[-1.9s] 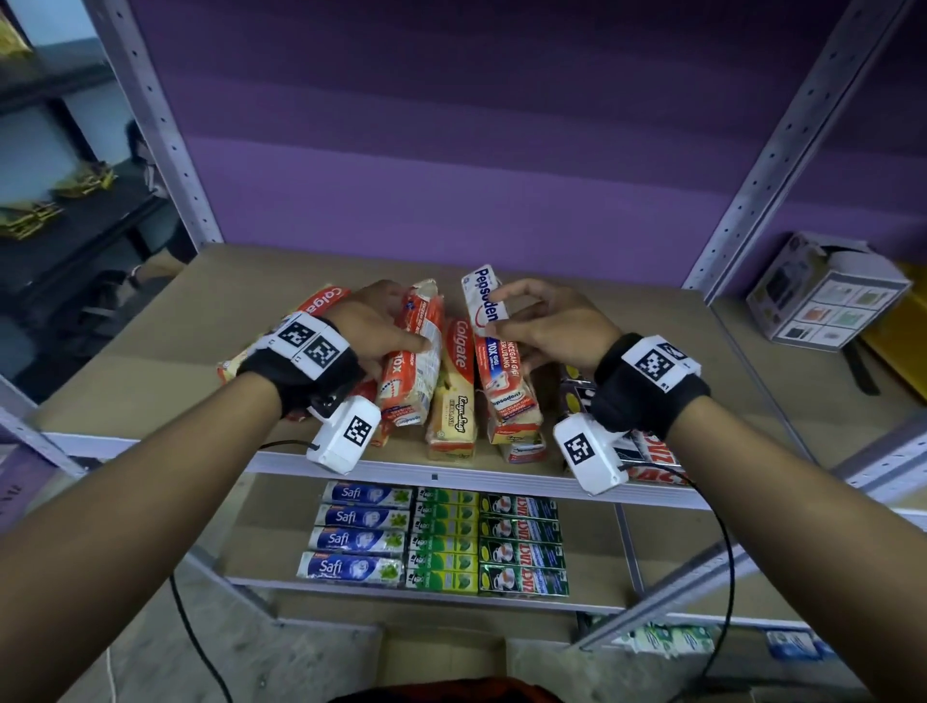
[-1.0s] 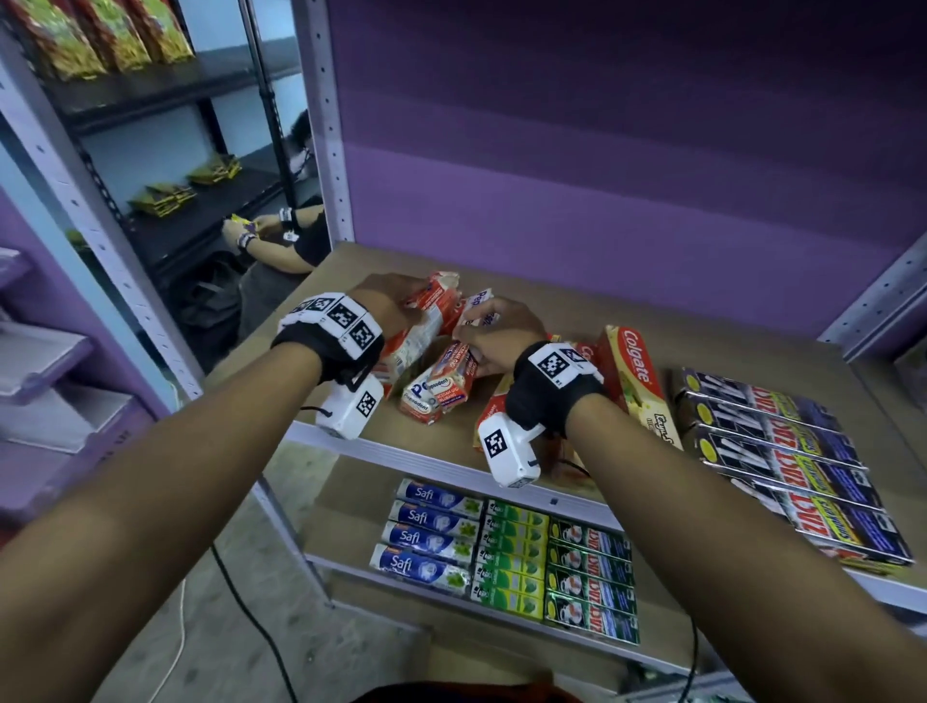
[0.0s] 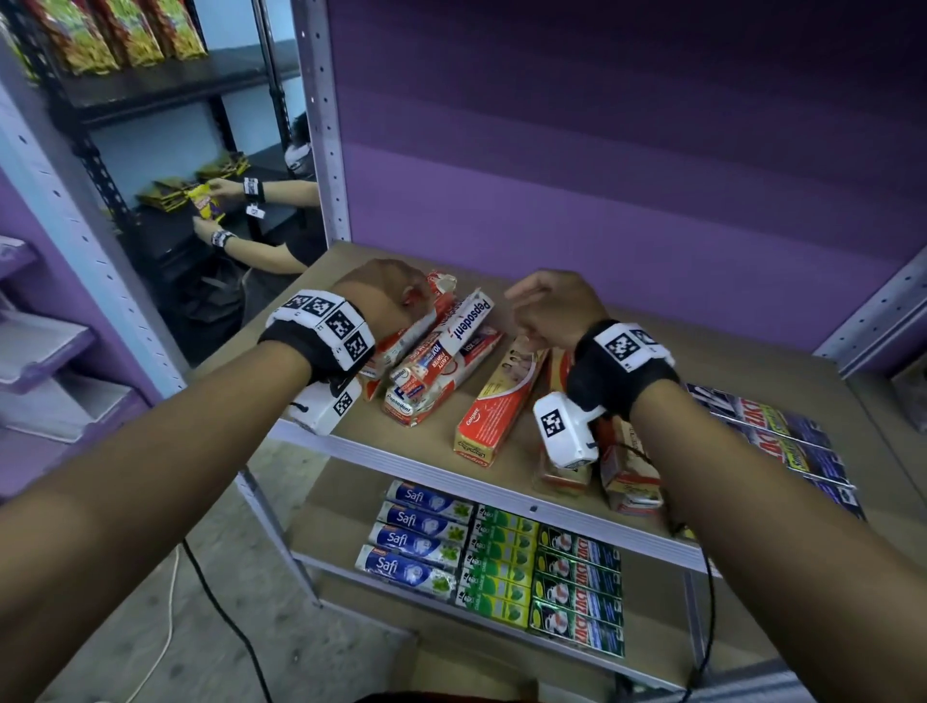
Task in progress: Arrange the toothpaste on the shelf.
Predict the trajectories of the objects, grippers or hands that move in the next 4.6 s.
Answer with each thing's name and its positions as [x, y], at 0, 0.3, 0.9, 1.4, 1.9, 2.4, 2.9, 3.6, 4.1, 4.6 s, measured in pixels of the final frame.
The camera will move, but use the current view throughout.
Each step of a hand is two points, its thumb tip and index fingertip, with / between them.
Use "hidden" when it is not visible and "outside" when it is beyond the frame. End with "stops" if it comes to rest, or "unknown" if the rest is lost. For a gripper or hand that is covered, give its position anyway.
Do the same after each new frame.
blue and white Pepsodent toothpaste box: [634, 500] [634, 500] [634, 500] [634, 500] [634, 500] [629, 468] [623, 436] [642, 394] [539, 332] [427, 325]
red and yellow Colgate toothpaste box: [501, 399] [501, 399] [514, 405] [512, 401] [509, 395] [480, 352] [502, 360] [499, 338] [412, 304] [353, 311]
red and yellow Colgate toothpaste box: [624, 449] [624, 449] [669, 426] [677, 426] [677, 423] [610, 414] [591, 427] stops
left hand: [430, 302]/[433, 294] [498, 321]/[497, 310] [538, 381]/[535, 357] [532, 394]/[523, 348] [522, 385]/[514, 341] [503, 337]/[488, 292] [520, 350]/[508, 304] [518, 325]/[509, 281] [443, 281]/[433, 247] [371, 300]/[373, 274]
right hand: [523, 319]/[506, 303] [590, 325]/[578, 312] [589, 391]/[616, 346] [603, 392]/[620, 347] [609, 387]/[622, 346] [552, 374]/[570, 337] [619, 403]/[615, 376] [623, 380]/[625, 335] [527, 306]/[523, 277] [421, 288]/[434, 275]

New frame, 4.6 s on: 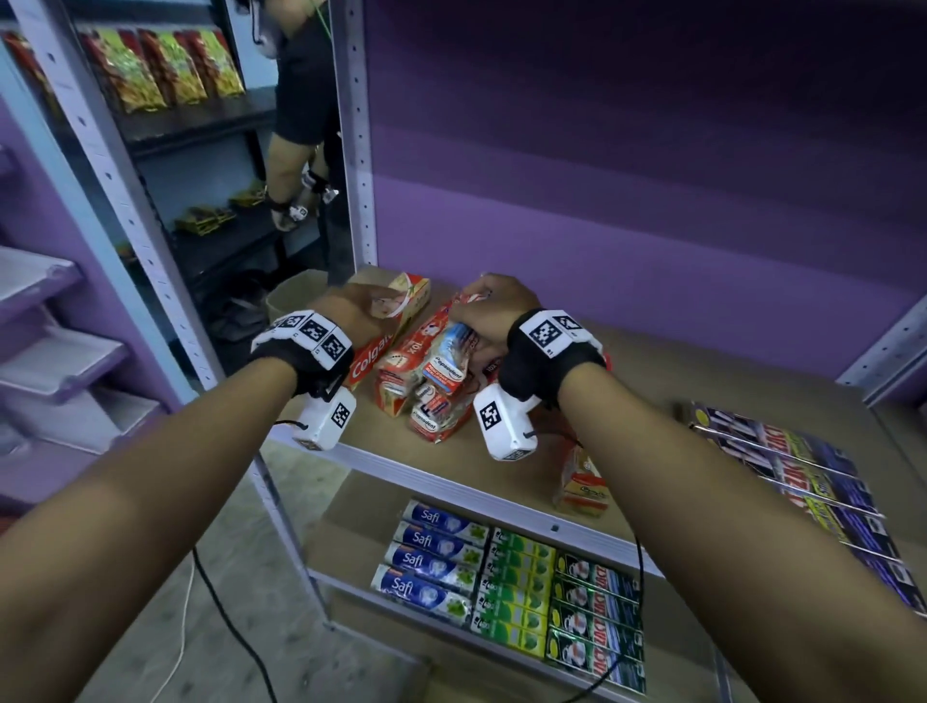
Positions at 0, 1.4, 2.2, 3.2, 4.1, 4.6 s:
red and yellow Colgate toothpaste box: [382, 330] hidden [372, 363] stops
red and yellow Colgate toothpaste box: [581, 502] [581, 502] [581, 502] [605, 453] [642, 420] [649, 420]
red and yellow Colgate toothpaste box: [585, 471] [627, 430] [679, 436] [806, 454] [846, 437] [814, 379]
left hand: [398, 320]/[400, 297] [511, 343]/[516, 330] [531, 403]/[550, 390] [552, 437]/[605, 409] [609, 423]/[605, 394] [614, 420]/[601, 389]
right hand: [447, 310]/[459, 298] [595, 359]/[602, 358] [618, 405]/[629, 370] [722, 422]/[741, 376] [762, 414]/[782, 372] [737, 373]/[775, 318]

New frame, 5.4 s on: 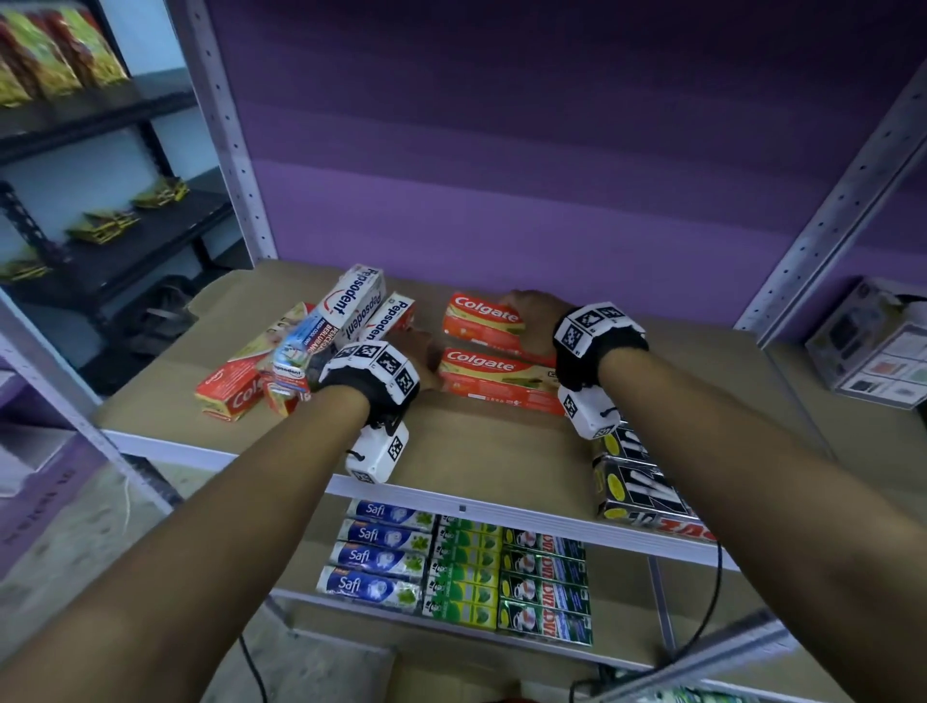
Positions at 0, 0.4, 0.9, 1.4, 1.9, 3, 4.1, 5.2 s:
red and yellow Colgate toothpaste box: [255, 362] [255, 362] [255, 362] [255, 362] [255, 362] [255, 362] [244, 302] [453, 293]
red and yellow Colgate toothpaste box: [501, 377] [495, 374] [513, 379] [519, 380] [524, 385] [499, 384] stops
red and yellow Colgate toothpaste box: [500, 322] [499, 341] [515, 347] [521, 348] [524, 353] hidden [507, 351] [507, 351]
left hand: [453, 384]/[443, 368] [453, 385]/[446, 358] [462, 380]/[459, 343] [460, 373]/[452, 344] [468, 379]/[448, 361] [246, 291]/[235, 269] [254, 301]/[254, 280] [417, 263]/[422, 272]
right hand: [507, 340]/[501, 310] [512, 352]/[508, 322] [553, 411]/[538, 347] [577, 400]/[540, 343] [559, 398]/[543, 352] [347, 316]/[331, 289] [352, 338]/[322, 306] [522, 314]/[518, 270]

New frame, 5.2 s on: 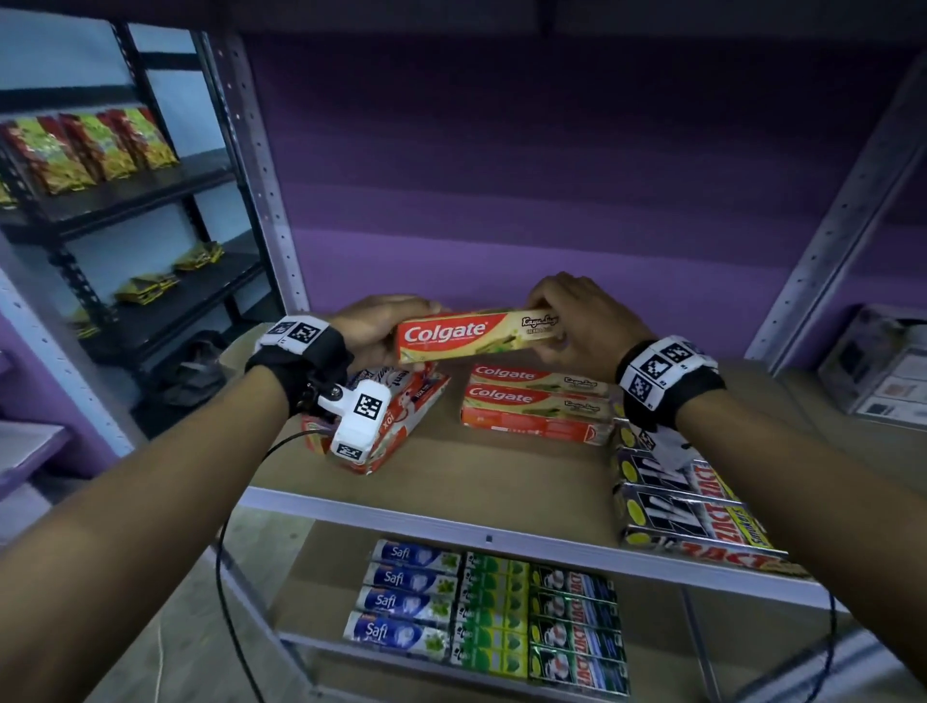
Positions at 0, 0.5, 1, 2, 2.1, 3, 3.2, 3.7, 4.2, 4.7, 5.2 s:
red and white toothpaste box: [354, 374] [354, 374] [354, 374] [354, 374] [354, 374] [354, 374] [354, 374] [354, 374] [355, 373] [329, 367] [306, 372]
blue and white Pepsodent toothpaste box: [363, 365] [363, 365] [363, 365] [376, 352] [370, 352] [301, 354] [292, 380] [294, 396] [295, 403] [296, 412] [298, 425]
red and yellow Colgate toothpaste box: [478, 333] [524, 406] [533, 432] stops
left hand: [442, 309]/[446, 317] [462, 429]/[477, 389] [470, 451]/[480, 413] [400, 367]/[399, 340] [392, 369]/[375, 324] [306, 361]/[302, 325] [298, 389]/[294, 356] [303, 410]/[299, 380] [364, 379]/[346, 357] [329, 375]/[326, 342] [311, 380]/[308, 353]
right hand: [538, 351]/[532, 312] [583, 433]/[577, 402] [585, 458]/[581, 427] [496, 418]/[494, 400] [478, 416]/[472, 395] [442, 435]/[438, 418] [431, 460]/[432, 436] [417, 485]/[425, 435] [422, 480]/[430, 434] [424, 481]/[433, 443] [424, 480]/[438, 444]

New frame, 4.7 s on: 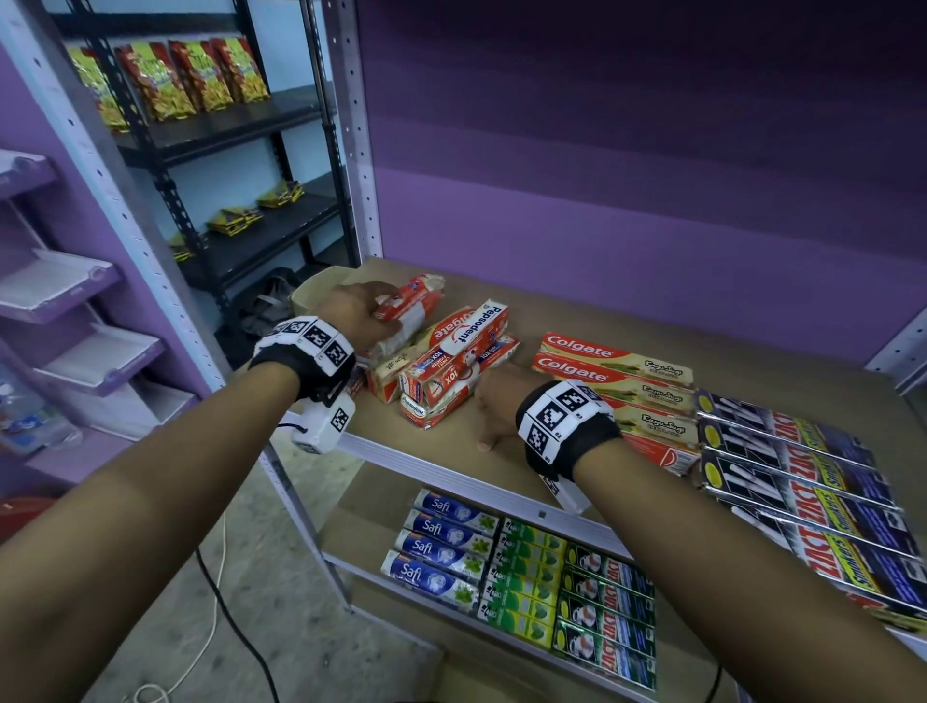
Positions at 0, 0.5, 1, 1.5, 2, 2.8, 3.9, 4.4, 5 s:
red and white toothpaste box: [397, 316] [375, 318] stops
red and yellow Colgate toothpaste box: [416, 355] [416, 355] [437, 334] [434, 329] [451, 265] [572, 254] [614, 338] [601, 426] [592, 479]
left hand: [397, 324]/[397, 290] [379, 326]/[378, 299] [434, 337]/[431, 330] [441, 334]/[427, 324] [452, 251]/[442, 232] [537, 245]/[532, 231] [576, 316]/[565, 296] [529, 439]/[547, 387] [527, 495]/[541, 446]
right hand: [481, 445]/[494, 408] [482, 444]/[499, 410] [480, 445]/[489, 406] [480, 447]/[492, 409] [475, 403]/[476, 398] [628, 304]/[611, 304] [659, 397]/[678, 322] [667, 486]/[666, 435] [659, 538]/[655, 481]

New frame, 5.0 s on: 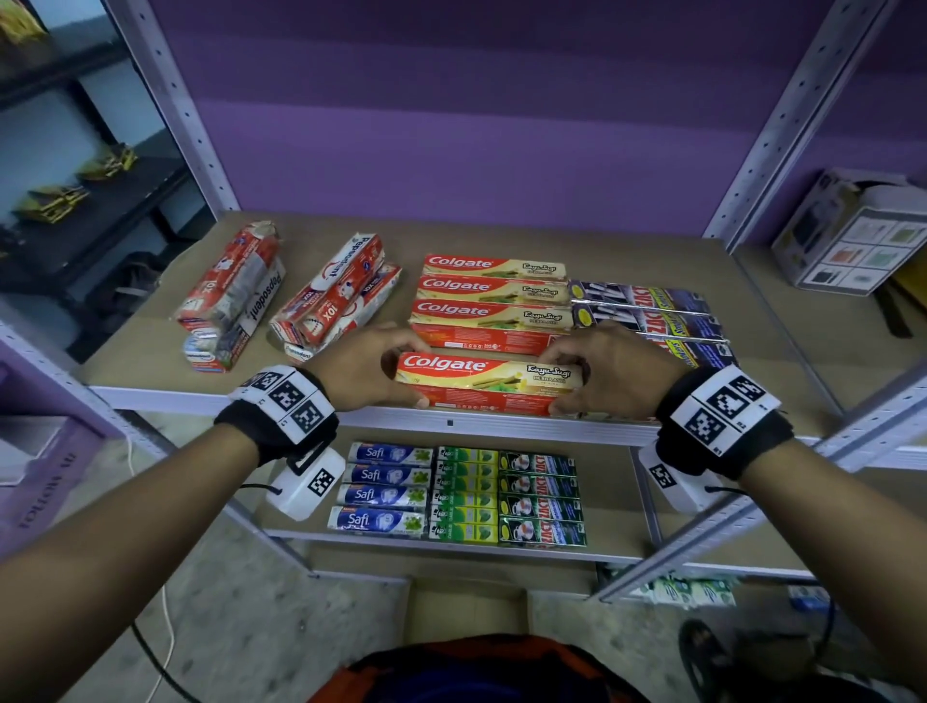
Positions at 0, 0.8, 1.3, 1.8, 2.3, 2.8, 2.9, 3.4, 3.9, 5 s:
white and red Pepsodent toothpaste box: [327, 287] [327, 287] [327, 287] [327, 287] [327, 287] [327, 287] [327, 287] [327, 287] [328, 274] [282, 281]
red and yellow Colgate toothpaste box: [490, 317] [490, 317] [490, 317] [483, 329] [484, 342] stops
red and yellow Colgate toothpaste box: [492, 290] [492, 290] [492, 290] [483, 300] [485, 313] stops
red and yellow Colgate toothpaste box: [494, 267] [488, 266] [485, 267] [483, 277] [485, 288] [487, 286] [489, 287] [491, 287] [490, 286] hidden
left hand: [428, 407]/[434, 361] [438, 382]/[417, 307] [437, 380]/[420, 318] [439, 380]/[427, 313] [439, 378]/[434, 326] [434, 381]/[433, 335] [437, 378]/[439, 332] [444, 380]/[446, 314] [380, 289]/[388, 270] [295, 294]/[288, 275]
right hand: [547, 412]/[540, 367] [501, 281]/[503, 258] [492, 290]/[493, 262] [492, 301]/[493, 271] [491, 312]/[490, 278] [549, 306]/[508, 289] [559, 311]/[530, 287] [556, 322]/[537, 286] [521, 296]/[507, 289] [407, 280]/[391, 287]

